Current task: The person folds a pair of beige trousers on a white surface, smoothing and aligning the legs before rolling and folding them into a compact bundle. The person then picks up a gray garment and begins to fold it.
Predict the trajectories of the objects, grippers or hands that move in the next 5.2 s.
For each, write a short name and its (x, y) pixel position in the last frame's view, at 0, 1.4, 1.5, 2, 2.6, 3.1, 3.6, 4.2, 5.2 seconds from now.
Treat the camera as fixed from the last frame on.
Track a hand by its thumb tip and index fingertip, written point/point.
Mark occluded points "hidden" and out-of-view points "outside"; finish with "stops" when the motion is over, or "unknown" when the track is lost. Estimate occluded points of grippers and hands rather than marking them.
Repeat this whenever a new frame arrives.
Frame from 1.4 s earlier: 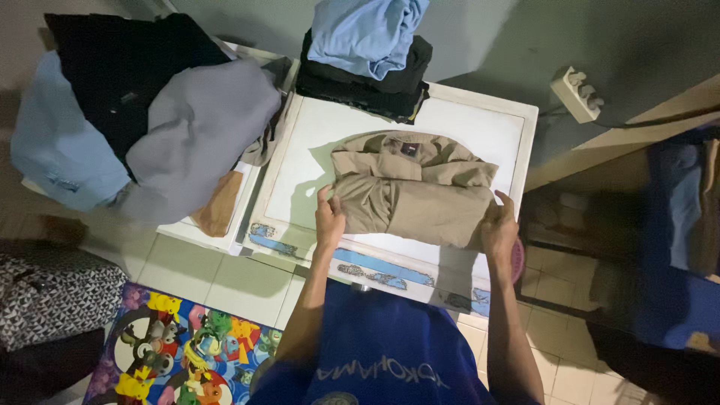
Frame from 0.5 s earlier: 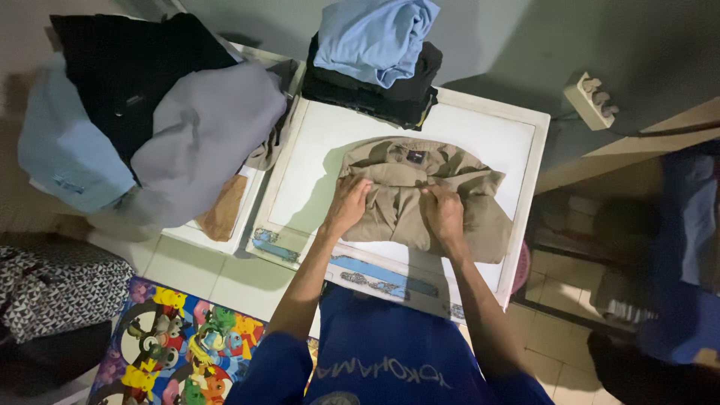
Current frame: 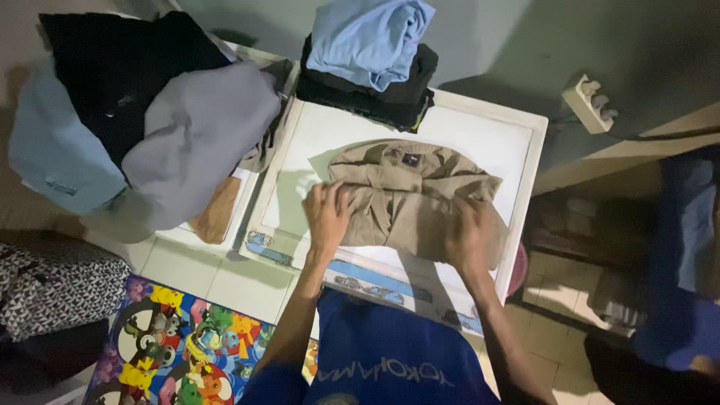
beige trousers: (413, 199) (415, 211) (414, 211) (422, 213) (416, 192) (415, 191) (408, 195) (401, 196) (410, 199)
left hand: (346, 195)/(340, 185) (352, 253)/(361, 216) (351, 253)/(358, 219) (341, 209)/(333, 187) (341, 161)/(340, 159) (333, 164)/(331, 157) (321, 160)/(321, 155) (306, 159)/(305, 154) (394, 191)/(384, 167)
right hand: (455, 220)/(458, 199) (452, 277)/(459, 242) (460, 280)/(464, 247) (500, 230)/(517, 209) (490, 178)/(495, 172) (493, 178)/(498, 173) (496, 181)/(502, 175) (497, 181)/(502, 176) (430, 197)/(442, 168)

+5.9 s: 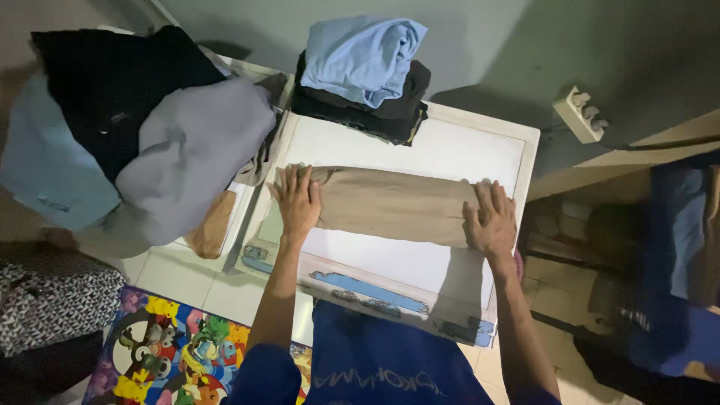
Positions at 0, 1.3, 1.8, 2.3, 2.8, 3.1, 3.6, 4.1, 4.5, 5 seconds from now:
beige trousers: (394, 206) (385, 213) (390, 213) (390, 215) (391, 209) (395, 195) (415, 199) (423, 219) (433, 226) (434, 227)
left hand: (314, 184)/(308, 166) (354, 200)/(348, 176) (351, 199)/(345, 174) (352, 199)/(346, 173) (350, 198)/(344, 169) (354, 201)/(353, 171) (375, 241)/(375, 203) (391, 227)/(391, 214) (425, 218)/(412, 200) (424, 221)/(412, 204)
right hand: (467, 207)/(479, 185) (406, 209)/(421, 185) (439, 222)/(458, 205) (439, 221)/(457, 202) (442, 215)/(458, 196) (448, 195)/(462, 174) (458, 181)/(483, 158) (454, 223)/(477, 221) (444, 230)/(450, 246) (446, 232)/(445, 234)

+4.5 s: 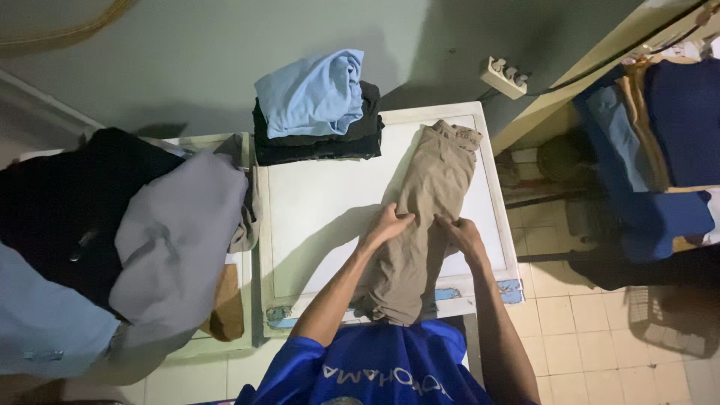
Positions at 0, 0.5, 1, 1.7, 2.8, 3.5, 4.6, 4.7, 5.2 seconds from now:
beige trousers: (425, 217) (428, 218) (427, 215) (435, 195) (394, 214) stops
left hand: (416, 213)/(396, 202) (417, 216)/(398, 205) (414, 219)/(390, 178) (418, 219)/(420, 203) (383, 243)/(359, 224) (395, 235)/(373, 225) (383, 241)/(368, 232) (382, 241)/(367, 233) (390, 249)/(374, 232)
right hand: (439, 216)/(447, 229) (442, 217)/(440, 220) (452, 217)/(447, 213) (456, 207)/(469, 178) (413, 225)/(430, 219) (429, 226)/(424, 230) (415, 231)/(430, 234) stops

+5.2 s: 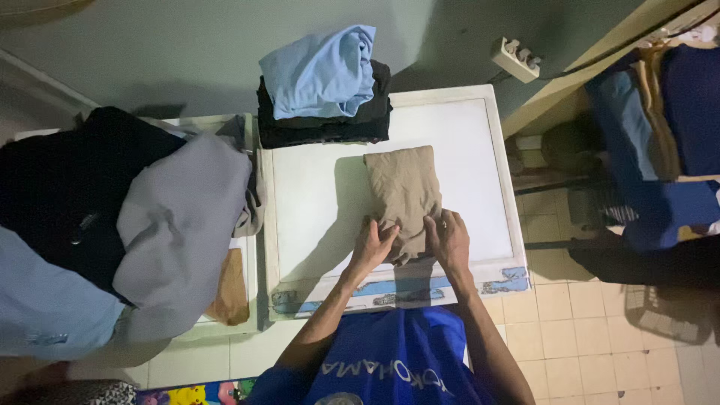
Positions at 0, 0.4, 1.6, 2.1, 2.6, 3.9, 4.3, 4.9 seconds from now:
beige trousers: (405, 201) (403, 210) (401, 210) (403, 207) (394, 209) (391, 215) (392, 220) (395, 221)
left hand: (398, 235)/(381, 218) (398, 235)/(379, 224) (400, 184)/(400, 161) (404, 182)/(397, 156) (397, 186)/(385, 164) (412, 206)/(401, 177) (412, 208)/(397, 182) (418, 182)/(410, 179)
right hand: (426, 218)/(439, 217) (425, 225)/(439, 231) (407, 187)/(426, 166) (406, 180)/(421, 153) (397, 223)/(409, 191) (415, 199)/(416, 182) (428, 197)/(431, 180) (431, 198)/(434, 179)

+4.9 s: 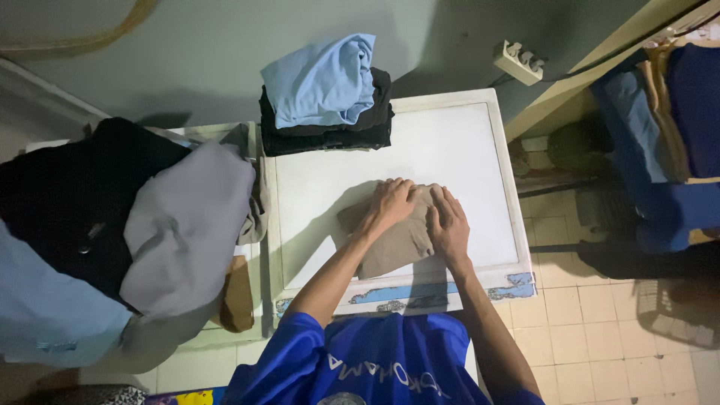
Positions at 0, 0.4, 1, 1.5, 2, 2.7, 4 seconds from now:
beige trousers: (396, 230) (393, 228) (394, 229) (394, 233) (388, 235) (414, 234) (418, 231)
left hand: (419, 190)/(412, 187) (418, 188)/(409, 193) (418, 188)/(410, 189) (394, 187)/(389, 185) (364, 207)/(358, 188) (384, 231)/(376, 217) (399, 218)/(387, 200)
right hand: (432, 207)/(435, 188) (433, 205)/(435, 187) (435, 206)/(437, 188) (430, 217)/(449, 195) (413, 222)/(422, 196) (421, 223)/(423, 205) (435, 236)/(449, 207)

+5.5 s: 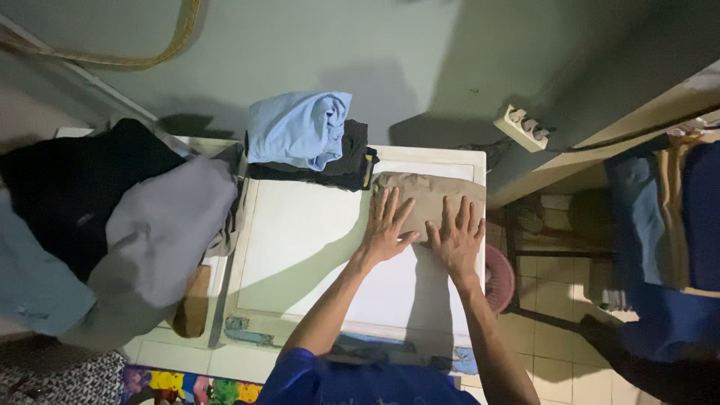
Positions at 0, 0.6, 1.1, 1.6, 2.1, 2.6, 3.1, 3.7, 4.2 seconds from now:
beige trousers: (428, 206) (429, 187) (428, 179) stops
left hand: (417, 236)/(411, 201) (418, 212)/(412, 177) (417, 203)/(410, 169) (418, 203)/(410, 168) (418, 203)/(410, 168) (417, 203)/(410, 168) (418, 204)/(412, 169) (394, 235)/(395, 217) (371, 299)/(373, 285)
right hand: (428, 225)/(447, 198) (430, 201)/(448, 174) (429, 193)/(446, 166) (428, 193)/(444, 167) (429, 193)/(446, 167) (429, 192)/(448, 166) (430, 193)/(448, 167) (448, 232)/(446, 218) (437, 283)/(432, 274)

